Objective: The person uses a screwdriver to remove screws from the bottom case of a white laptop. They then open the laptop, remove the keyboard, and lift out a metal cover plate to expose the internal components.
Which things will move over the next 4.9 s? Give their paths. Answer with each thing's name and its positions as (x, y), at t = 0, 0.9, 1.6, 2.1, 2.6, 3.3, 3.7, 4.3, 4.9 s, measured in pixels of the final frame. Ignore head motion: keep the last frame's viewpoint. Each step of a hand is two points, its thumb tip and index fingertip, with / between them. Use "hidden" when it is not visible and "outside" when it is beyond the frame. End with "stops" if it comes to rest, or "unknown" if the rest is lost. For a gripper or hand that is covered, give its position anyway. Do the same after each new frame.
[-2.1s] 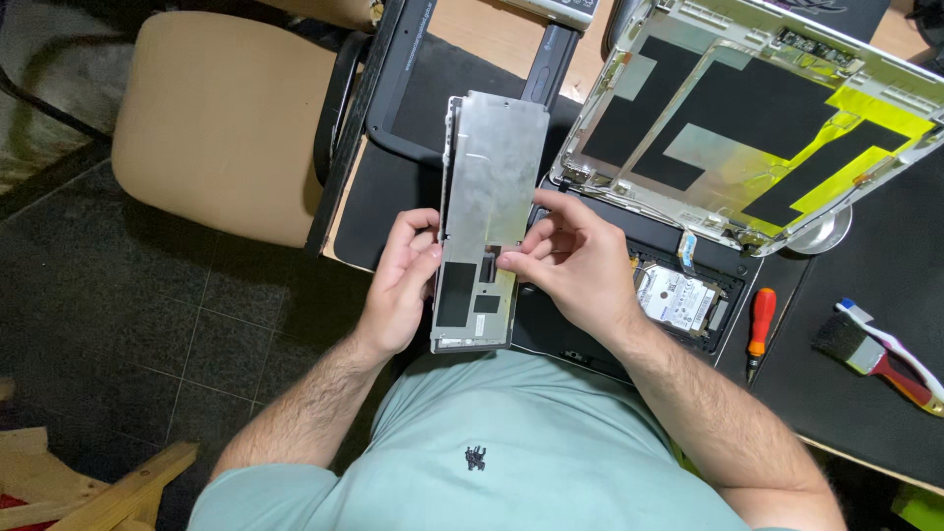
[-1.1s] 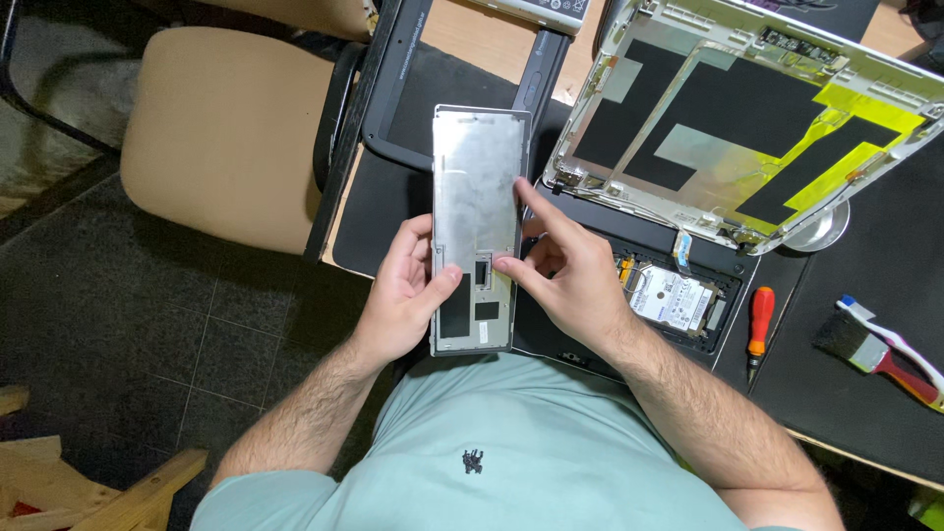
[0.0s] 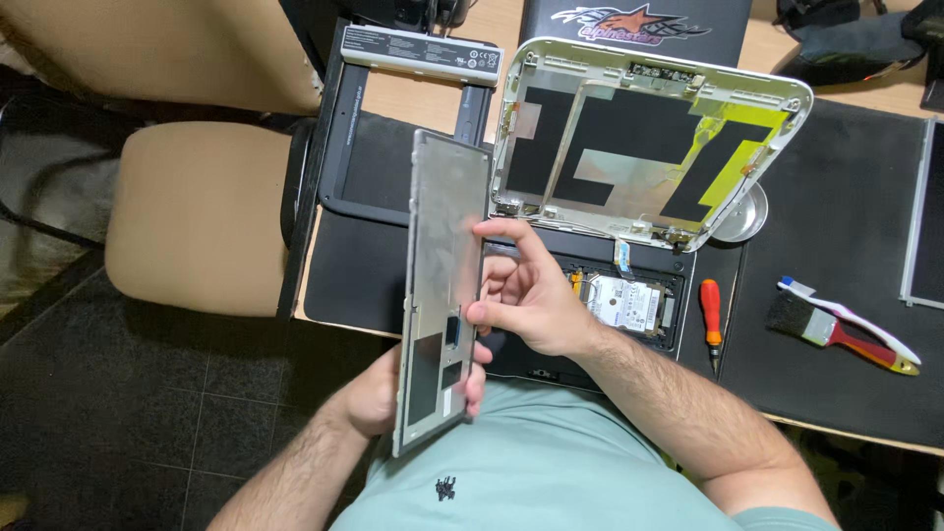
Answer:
black laptop keyboard with silver metal backing: (444, 288) (355, 209) (401, 167) (397, 164) (398, 161) stops
red and orange screwdriver: (711, 320) (711, 320) (711, 320) (711, 320) (711, 320) (711, 320) (711, 320) (711, 320) (762, 286)
left hand: (455, 385)/(482, 359) (320, 286)/(330, 264) (356, 225)/(356, 183) (355, 223)/(356, 180) (387, 257)/(392, 223) (397, 241)/(400, 222) (411, 253)/(412, 225) (472, 271)/(481, 263) (491, 268)/(492, 253)
right hand: (469, 312)/(479, 225) (448, 334)/(423, 295) (450, 336)/(426, 305) (448, 340)/(425, 310) (447, 340)/(428, 320) (448, 342)/(428, 321) (453, 360)/(430, 335) (709, 328)/(734, 302) (746, 287)/(778, 267)

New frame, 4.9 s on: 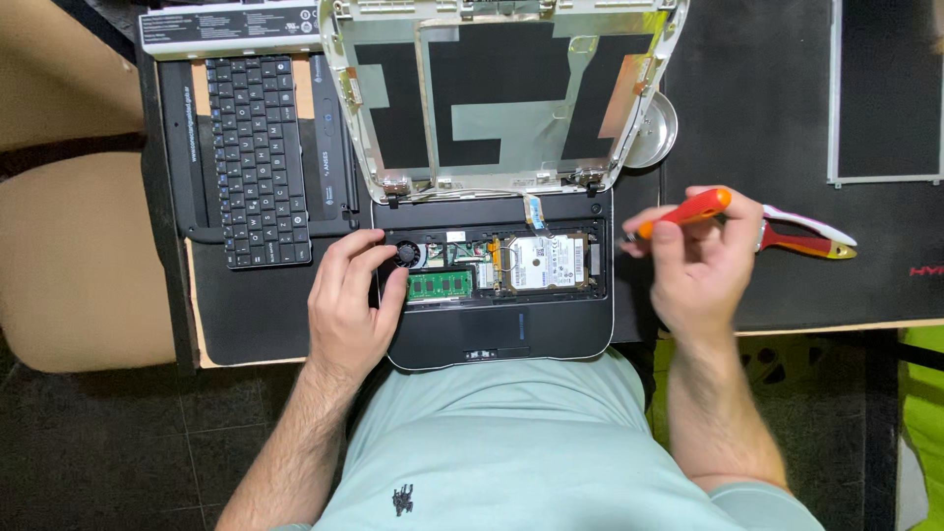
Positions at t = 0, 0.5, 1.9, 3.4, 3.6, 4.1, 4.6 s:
red and orange screwdriver: (681, 215) (646, 208) (629, 216) (636, 206) (631, 205) (634, 212) (633, 202)
right hand: (664, 221)/(695, 189) (619, 210)/(664, 189) (643, 215)/(638, 170) (673, 194)/(643, 174) (664, 187)/(622, 184) (653, 206)/(643, 182) (667, 188)/(624, 180)

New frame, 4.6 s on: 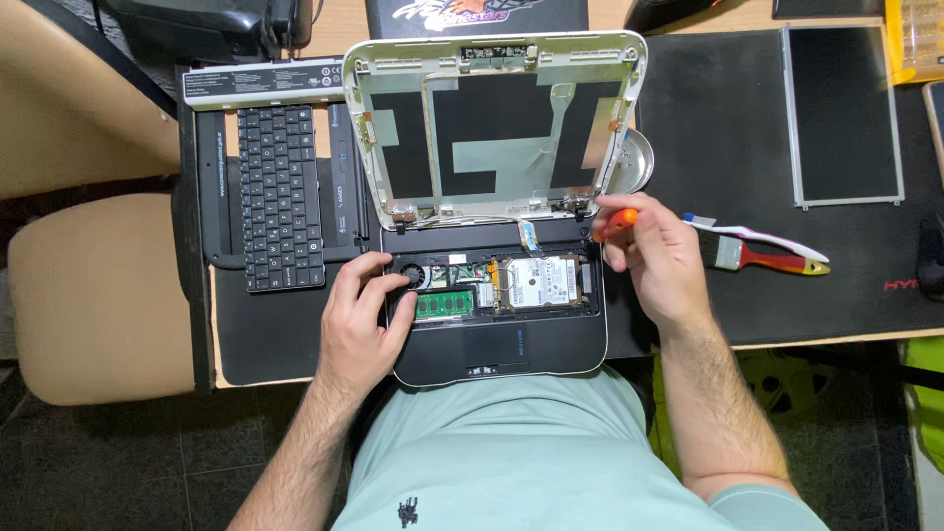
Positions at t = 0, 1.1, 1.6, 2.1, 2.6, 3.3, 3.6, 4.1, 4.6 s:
red and orange screwdriver: (617, 223) (656, 208) (701, 150) (709, 156) (638, 217) (650, 248) (691, 254) (639, 290) (633, 306)
round metal screw dish: (630, 161) (630, 161) (630, 161) (630, 161) (630, 163) (644, 198) stops
right hand: (645, 209)/(607, 204) (719, 193)/(658, 168) (696, 140)/(689, 139) (724, 158)/(696, 145) (632, 202)/(623, 192) (649, 245)/(647, 234) (668, 261)/(663, 239) (614, 297)/(675, 256) (606, 306)/(648, 293)

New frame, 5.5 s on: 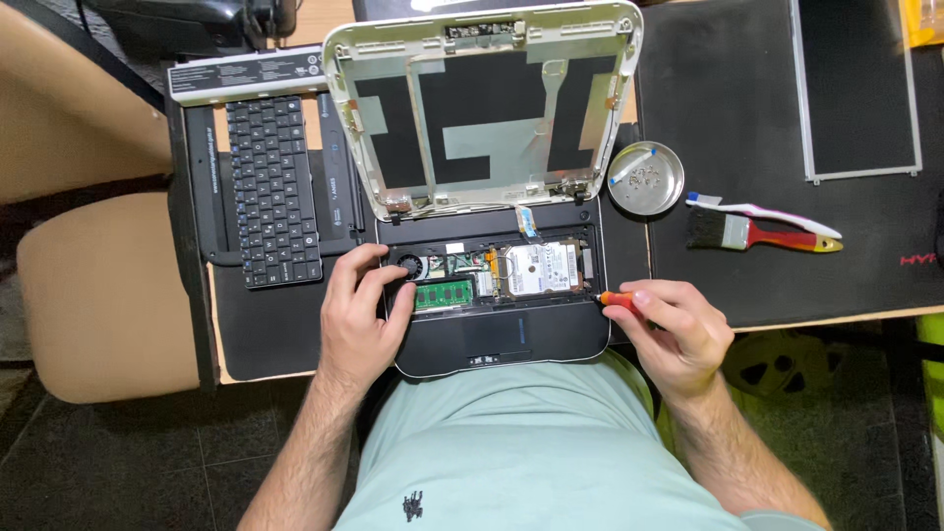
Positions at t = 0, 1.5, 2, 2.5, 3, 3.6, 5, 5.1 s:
right hand: (609, 301)/(629, 296) (634, 285)/(614, 284) (646, 292)/(620, 272) (647, 281)/(610, 280) (648, 301)/(628, 275) (599, 297)/(594, 276) (608, 292)/(603, 273) (603, 291)/(602, 273)

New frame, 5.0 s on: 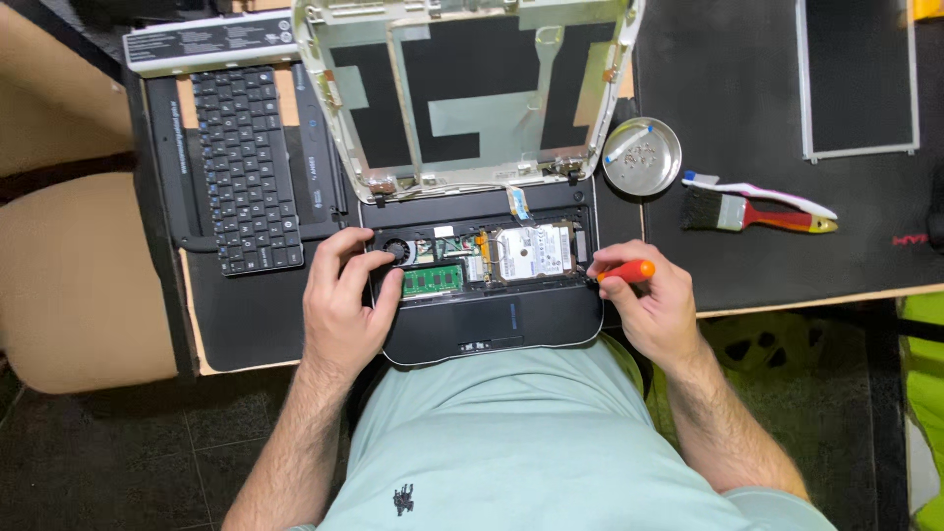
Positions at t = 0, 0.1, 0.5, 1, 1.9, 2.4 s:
right hand: (604, 275)/(598, 254) (599, 273)/(597, 254) (599, 281)/(600, 241) (609, 290)/(602, 251) (614, 280)/(610, 250) (616, 292)/(632, 248)

